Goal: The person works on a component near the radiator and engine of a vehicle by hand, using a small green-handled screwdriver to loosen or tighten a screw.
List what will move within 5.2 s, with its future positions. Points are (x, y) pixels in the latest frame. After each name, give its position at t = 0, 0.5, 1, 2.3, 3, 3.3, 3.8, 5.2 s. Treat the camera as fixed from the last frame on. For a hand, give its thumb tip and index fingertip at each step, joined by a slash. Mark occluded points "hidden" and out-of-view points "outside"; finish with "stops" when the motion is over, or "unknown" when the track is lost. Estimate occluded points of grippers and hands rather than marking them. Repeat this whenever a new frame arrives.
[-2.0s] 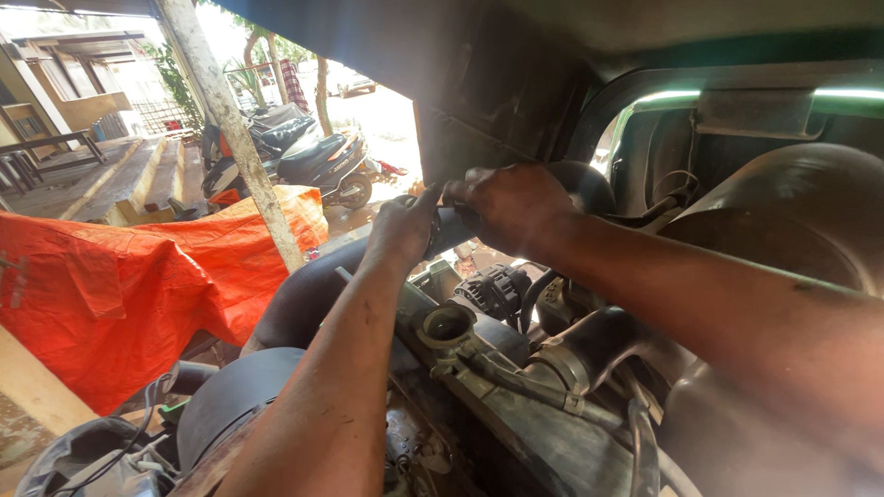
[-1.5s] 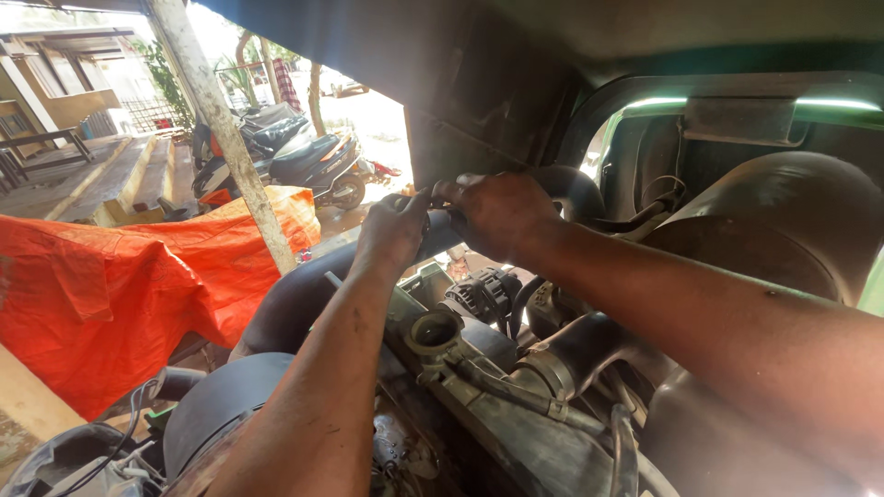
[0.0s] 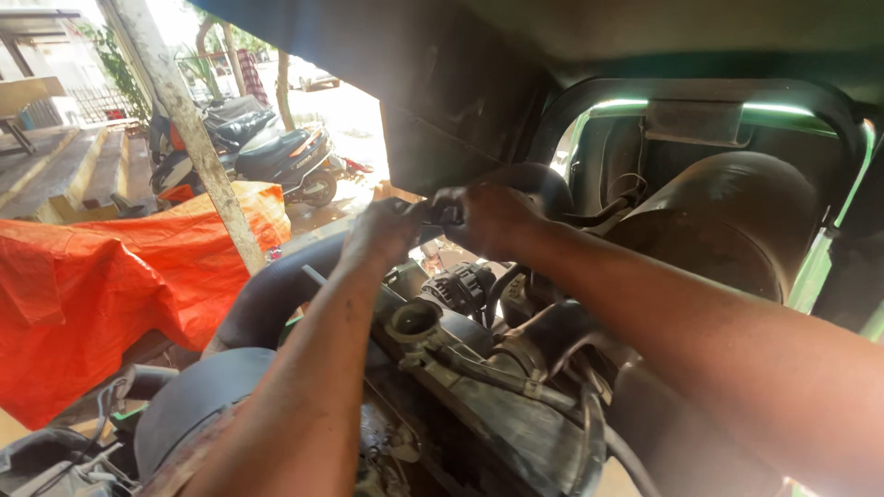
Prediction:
green-handled screwdriver: (442, 220) (431, 200) (441, 208) (447, 216) (439, 210) (436, 205) (437, 202) (443, 220)
small round metal component: hidden (404, 217) (410, 225) (418, 226) (417, 225) (413, 221) (416, 219) (417, 230)
left hand: (426, 199)/(412, 227) (402, 186)/(407, 222) (407, 193)/(413, 218) stops
right hand: (441, 230)/(439, 208) (437, 212)/(439, 197) (432, 216)/(443, 206) (443, 219)/(448, 199) (443, 215)/(440, 202) (443, 215)/(446, 200) (442, 215)/(443, 195) (438, 224)/(440, 209)

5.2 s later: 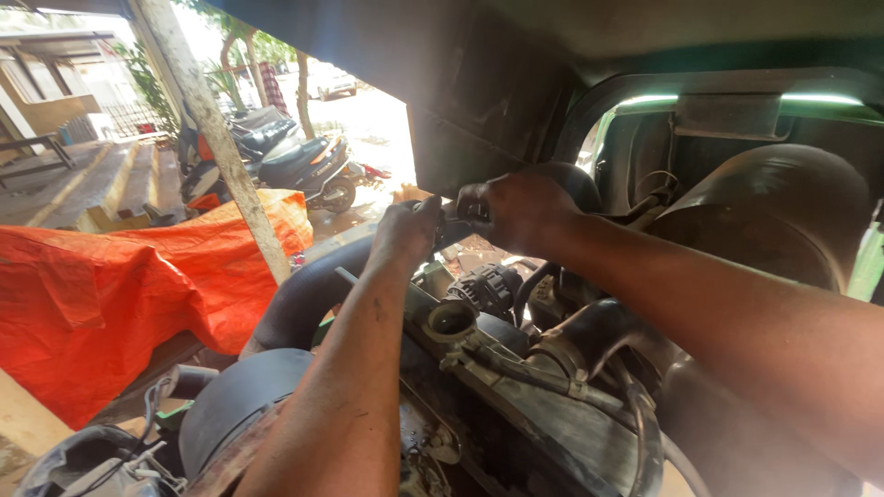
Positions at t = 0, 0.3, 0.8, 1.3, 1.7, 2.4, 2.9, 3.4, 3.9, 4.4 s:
green-handled screwdriver: (467, 220) (467, 211) (467, 209) (469, 208) (482, 200) (478, 188) (473, 199) (470, 193) hidden hidden
small round metal component: (439, 231) (440, 227) (444, 225) (442, 221) (442, 227) (443, 203) (442, 216) (435, 210) stops
left hand: (435, 194)/(437, 223) (439, 191)/(440, 221) (443, 192)/(441, 221) (437, 187)/(437, 218) (440, 189)/(443, 218) (445, 176)/(442, 204) (444, 188)/(445, 215) (437, 181)/(444, 196) (424, 180)/(439, 191) (427, 168)/(434, 183)
right hand: (463, 224)/(463, 209) (466, 215)/(471, 201) (469, 215)/(468, 191) (470, 214)/(469, 201) (476, 212)/(476, 197) (473, 195)/(478, 182) (471, 203)/(477, 183) (468, 198)/(470, 191) (465, 201)/(469, 191) (466, 193)/(469, 163)

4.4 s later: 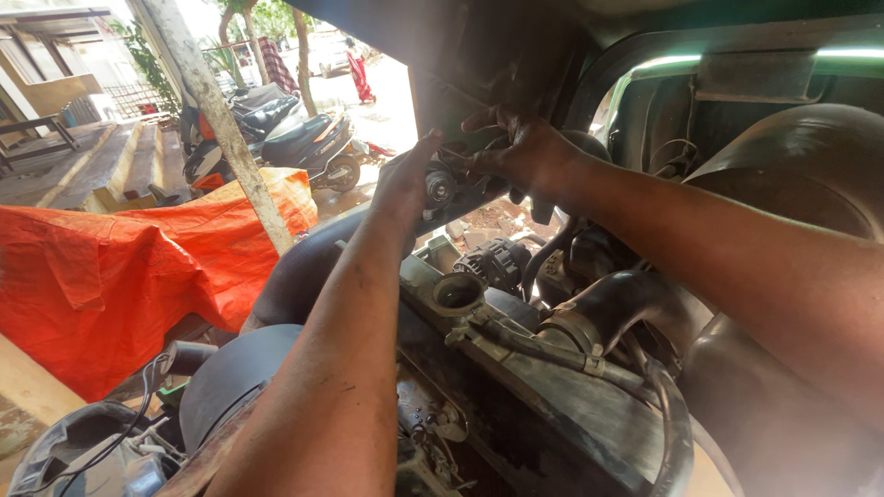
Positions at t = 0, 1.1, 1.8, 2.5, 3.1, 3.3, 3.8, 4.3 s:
green-handled screwdriver: hidden (483, 205) (479, 215) (480, 202) (466, 166) (469, 163) (478, 175) (480, 166)
small round metal component: (438, 185) (428, 182) (428, 187) (427, 187) (421, 191) (423, 188) (436, 207) (434, 196)
left hand: (433, 138)/(441, 155) (416, 141)/(435, 154) (422, 149)/(438, 168) (419, 132)/(437, 137) (402, 132)/(421, 150) (411, 155)/(420, 169) (433, 173)/(434, 184) (435, 175)/(430, 175)
right hand: (475, 163)/(478, 132) (625, 246)/(574, 252) (507, 211)/(456, 175) (487, 132)/(493, 95) (455, 160)/(451, 146) (460, 178)/(456, 165) (471, 185)/(461, 177) (460, 177)/(456, 168)

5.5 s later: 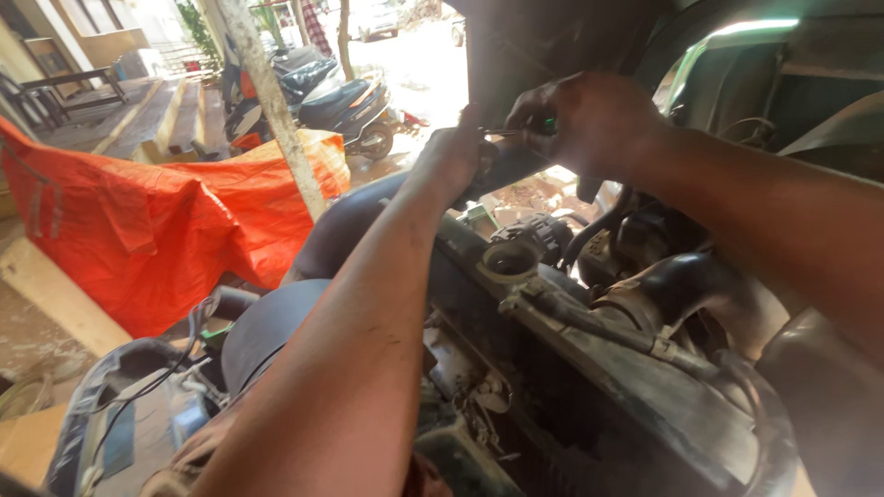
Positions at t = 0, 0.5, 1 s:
left hand: (471, 111)/(485, 163) (462, 93)/(474, 149) (455, 98)/(477, 143)

